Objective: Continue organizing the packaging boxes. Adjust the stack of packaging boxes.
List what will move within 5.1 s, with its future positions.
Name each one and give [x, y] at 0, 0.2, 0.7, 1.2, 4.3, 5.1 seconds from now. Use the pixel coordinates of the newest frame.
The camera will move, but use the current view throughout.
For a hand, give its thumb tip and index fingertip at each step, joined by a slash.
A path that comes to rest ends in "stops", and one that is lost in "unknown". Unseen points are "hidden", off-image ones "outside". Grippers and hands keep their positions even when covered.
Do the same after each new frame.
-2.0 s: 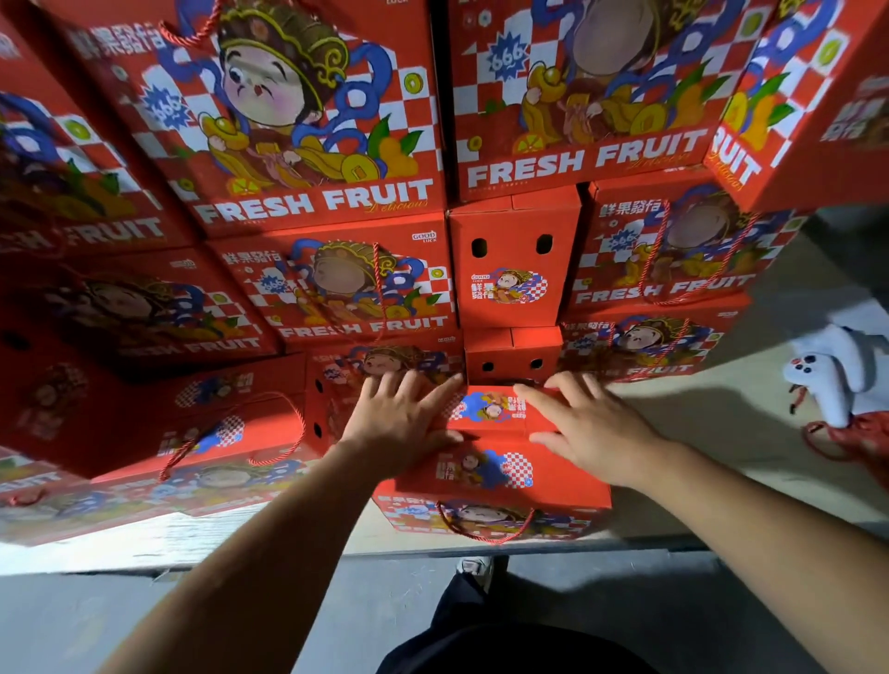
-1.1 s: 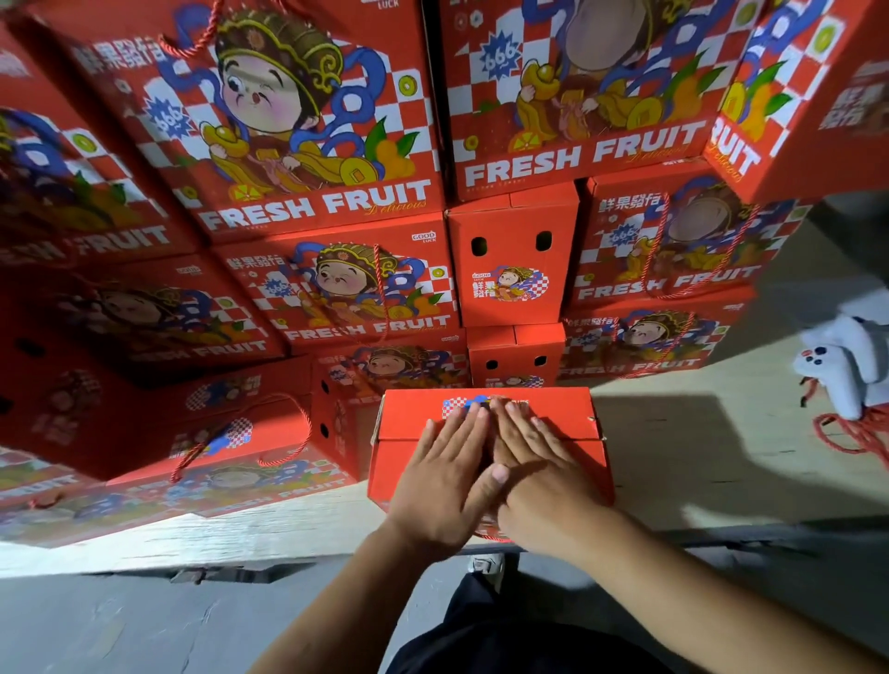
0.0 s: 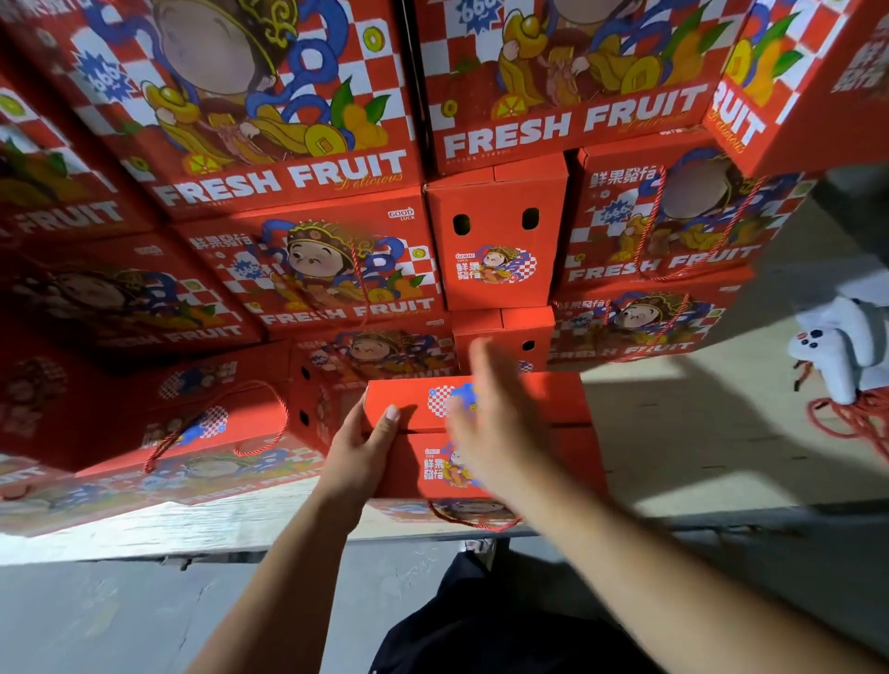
red fruit gift box with rope handles: [479, 445] [483, 440] [485, 441] [481, 445] outside [271, 355]
left hand: [397, 406]/[400, 394] [385, 412]/[395, 399] [384, 416]/[393, 395] [390, 414]/[401, 393] [4, 425]/outside [290, 401]/[302, 400]
right hand: [450, 398]/[480, 345] [395, 470]/[422, 390] [406, 477]/[429, 395] [423, 462]/[437, 388] outside [356, 369]/[333, 359]

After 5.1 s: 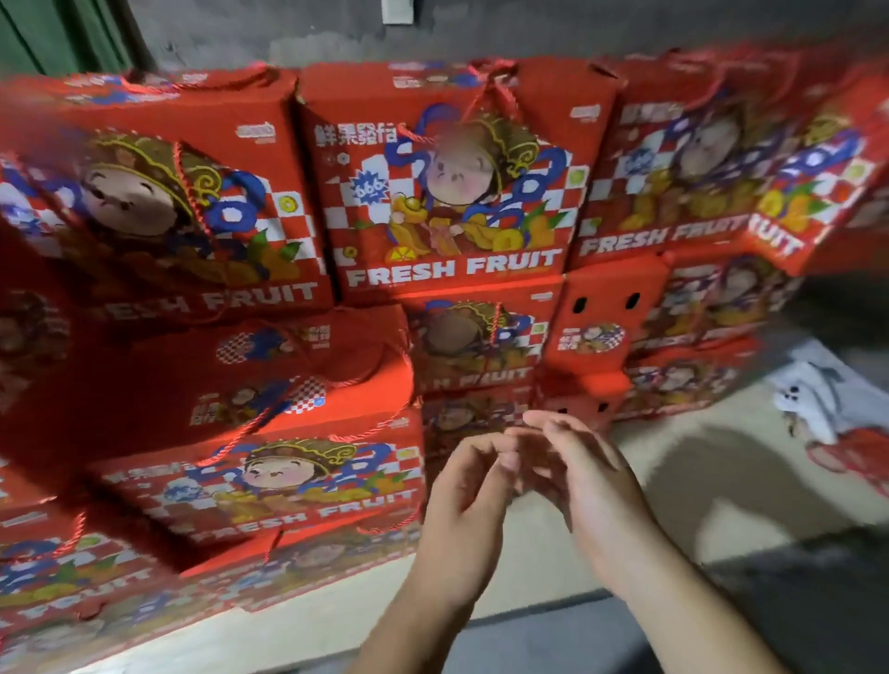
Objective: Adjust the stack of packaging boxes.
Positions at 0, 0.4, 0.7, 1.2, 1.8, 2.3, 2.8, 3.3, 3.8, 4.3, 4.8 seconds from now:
red fruit gift box with rope handles: hidden hidden hidden hidden [520, 207] [520, 207] [520, 207] [518, 198] [573, 204] [635, 219] [630, 209]
left hand: [510, 456]/[522, 454] [833, 446]/[858, 441] outside outside outside outside [731, 167]/[727, 158] [633, 177]/[623, 175] [637, 175]/[631, 170] [669, 211]/[665, 221] [680, 175]/[655, 192]
right hand: [545, 425]/[523, 418] [883, 444]/[857, 423] outside outside outside outside [729, 164]/[725, 160] [553, 201]/[533, 197] [617, 209]/[609, 215] [626, 190]/[601, 170] [603, 168]/[591, 178]

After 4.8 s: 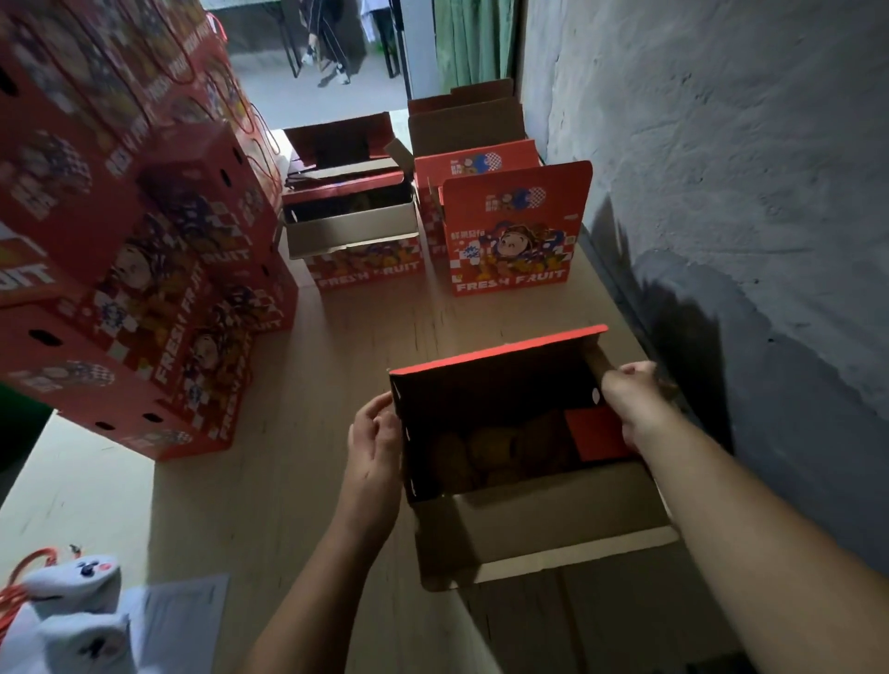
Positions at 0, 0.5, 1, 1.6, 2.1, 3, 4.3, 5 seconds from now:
red fruit gift box with rope handles: [525, 459] [532, 479] [455, 520] outside outside outside [66, 324] [66, 305]
left hand: [390, 416]/[399, 394] [440, 418]/[391, 409] [300, 431]/[337, 433] outside outside outside [55, 250]/[79, 223] [51, 252]/[75, 248]
right hand: [591, 362]/[607, 371] [612, 374]/[632, 381] [519, 422]/[518, 373] outside outside outside [9, 359]/[38, 362] outside/[13, 311]

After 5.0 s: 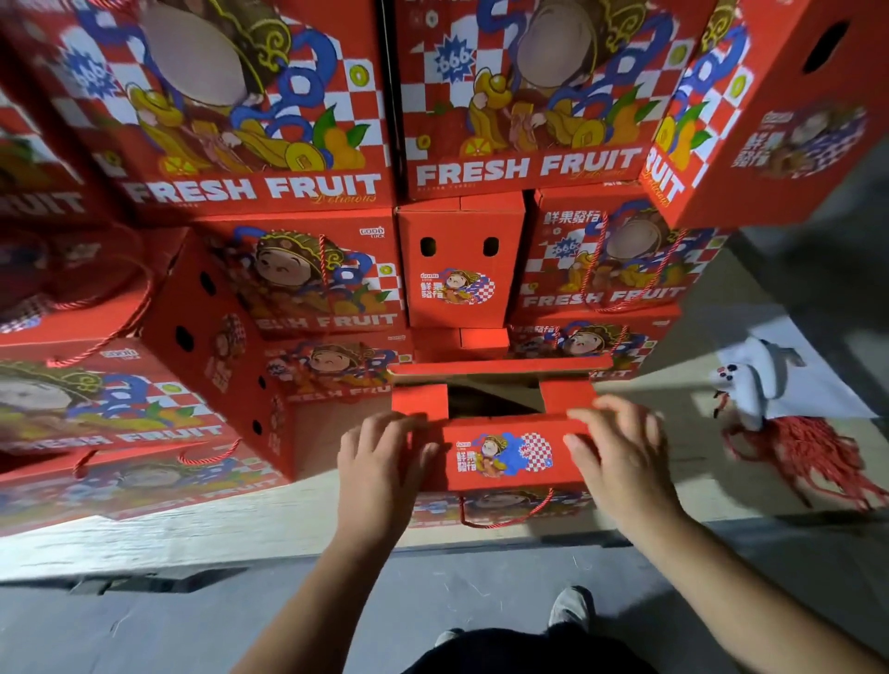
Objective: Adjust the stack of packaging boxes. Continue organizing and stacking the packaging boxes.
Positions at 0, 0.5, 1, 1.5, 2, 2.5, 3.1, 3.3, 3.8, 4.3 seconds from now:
left hand: [436, 441]/[421, 420] [490, 497]/[438, 434] [479, 493]/[442, 427] [474, 488]/[443, 417] [466, 491]/[435, 429] [460, 415]/[431, 356] [451, 431]/[431, 407] [465, 425]/[430, 409] [477, 419]/[454, 372] [423, 436]/[410, 391]
right hand: [562, 439]/[578, 406] [528, 503]/[540, 424] [536, 495]/[538, 408] [531, 485]/[531, 413] [565, 460]/[609, 397] [565, 457]/[609, 397] [592, 388]/[590, 392] [520, 413]/[532, 340] [520, 422]/[519, 368] [531, 435]/[551, 375]

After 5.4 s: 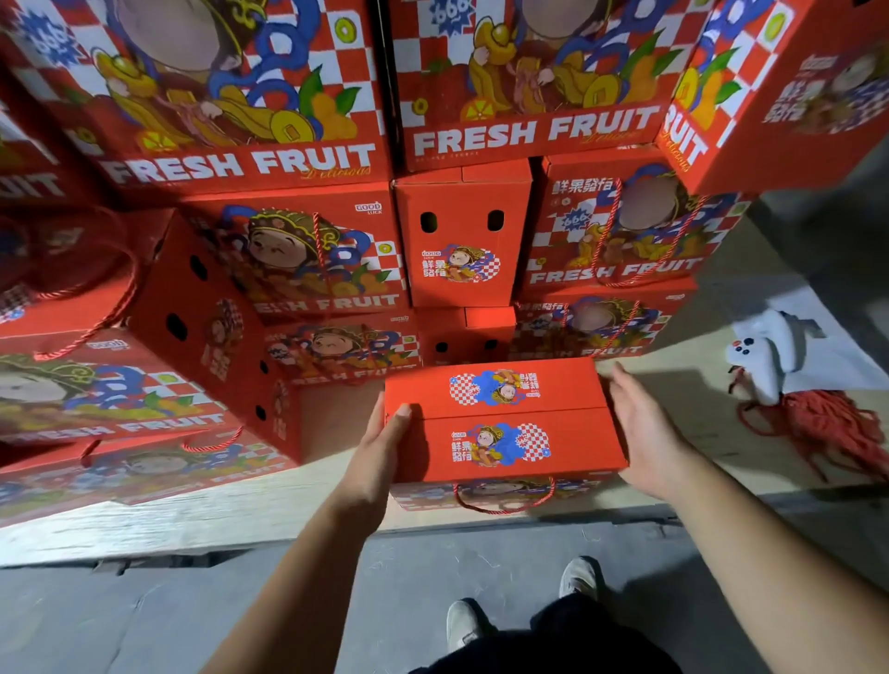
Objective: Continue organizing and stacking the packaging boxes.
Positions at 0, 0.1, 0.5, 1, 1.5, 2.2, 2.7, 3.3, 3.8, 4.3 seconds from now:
red fruit gift box with rope handles: [500, 431] [504, 439] [497, 432] [494, 436] [499, 439] [475, 418] [460, 387] [493, 424] [449, 319] outside
left hand: [417, 406]/[419, 387] [413, 433]/[403, 404] [410, 411]/[423, 447] [499, 421]/[466, 363] [461, 410]/[434, 397] [388, 403]/[390, 387] [339, 399]/[377, 376] [421, 439]/[409, 419] [341, 468]/[131, 354] unknown
right hand: [606, 365]/[567, 385] [629, 408]/[591, 418] [534, 416]/[535, 429] [549, 376]/[517, 375] [512, 415]/[498, 418] [515, 266]/[510, 286] [582, 164]/[509, 158] [556, 399]/[559, 414] unknown

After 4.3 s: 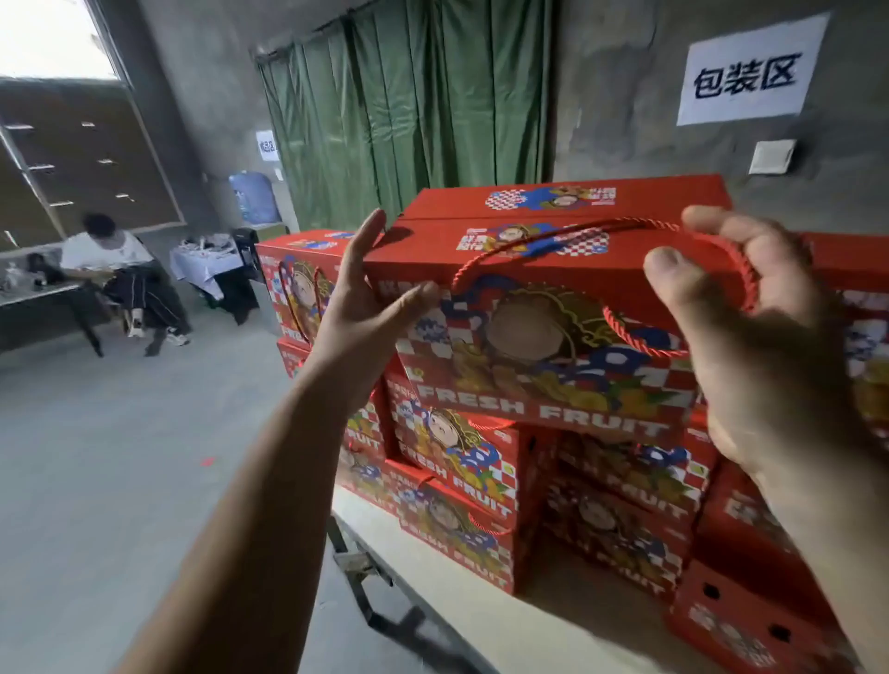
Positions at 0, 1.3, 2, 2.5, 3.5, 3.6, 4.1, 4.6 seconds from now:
red fruit gift box with rope handles: [549, 303] [500, 322] hidden hidden hidden hidden hidden hidden
left hand: [440, 281]/[388, 218] [593, 450]/[540, 398] unknown
right hand: [676, 257]/[700, 219] [734, 517]/[768, 484] unknown

